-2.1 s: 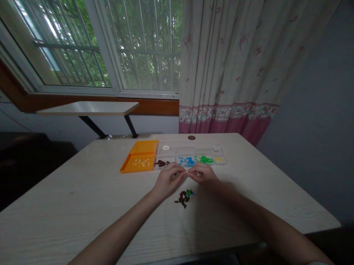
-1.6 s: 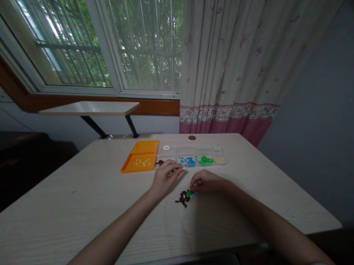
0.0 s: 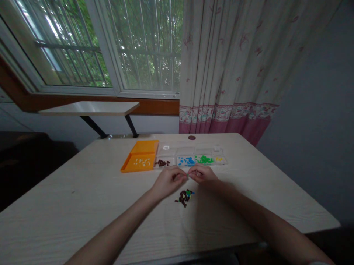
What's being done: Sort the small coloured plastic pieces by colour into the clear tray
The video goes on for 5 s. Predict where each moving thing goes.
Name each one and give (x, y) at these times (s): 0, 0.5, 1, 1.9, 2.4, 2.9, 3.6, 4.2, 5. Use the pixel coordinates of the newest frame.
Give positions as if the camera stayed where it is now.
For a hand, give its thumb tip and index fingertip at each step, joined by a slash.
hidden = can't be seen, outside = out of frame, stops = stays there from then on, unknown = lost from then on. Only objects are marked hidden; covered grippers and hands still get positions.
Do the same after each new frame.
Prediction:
small green plastic piece: (188, 174) (187, 173) (187, 174) (203, 157) hidden hidden hidden hidden hidden
small brown plastic peg: hidden hidden hidden (186, 185) (184, 174) (185, 173) (181, 167) (174, 160) (161, 158)
left hand: (185, 177)/(186, 176) (187, 176)/(186, 177) (186, 176)/(186, 178) (184, 184)/(184, 187) (184, 171)/(182, 176) (186, 174)/(185, 176) (178, 169)/(181, 168) (170, 162)/(172, 161) (160, 160)/(161, 160)
right hand: (190, 175)/(189, 175) (189, 176)/(186, 175) (190, 175)/(188, 175) (205, 158)/(204, 157) (192, 172)/(191, 170) (188, 176)/(188, 175) (191, 187)/(187, 187) (194, 184)/(189, 186) (190, 181)/(190, 180)

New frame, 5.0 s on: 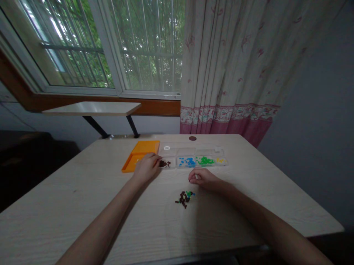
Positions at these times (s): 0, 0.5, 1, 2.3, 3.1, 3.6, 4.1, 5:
small blue plastic piece: (194, 194) (194, 194) (194, 194) (194, 194) (194, 194) (193, 192) (192, 189) (187, 177)
small brown plastic peg: (190, 180) (188, 174) (186, 174) (184, 172) (181, 168) (176, 162) (161, 158) hidden
left hand: (161, 161)/(162, 160) (184, 176)/(185, 175) (182, 174)/(184, 173) (179, 173)/(182, 170) (179, 170)/(181, 169) (173, 164)/(175, 163) (160, 159)/(160, 159) (185, 177)/(185, 179)
right hand: (190, 182)/(190, 181) (187, 174)/(188, 175) (187, 177)/(188, 177) (190, 177)/(190, 177) (193, 194)/(194, 188) (195, 194)/(193, 192) (196, 191)/(192, 190) (188, 178)/(187, 177)

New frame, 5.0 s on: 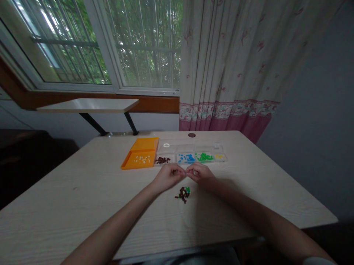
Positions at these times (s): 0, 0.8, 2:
small blue plastic piece: (186, 173) (194, 162) hidden
left hand: (185, 174)/(185, 175) (183, 187)/(183, 186) (183, 171)/(183, 173)
right hand: (188, 174)/(186, 174) (195, 164)/(194, 164) (188, 174)/(187, 172)

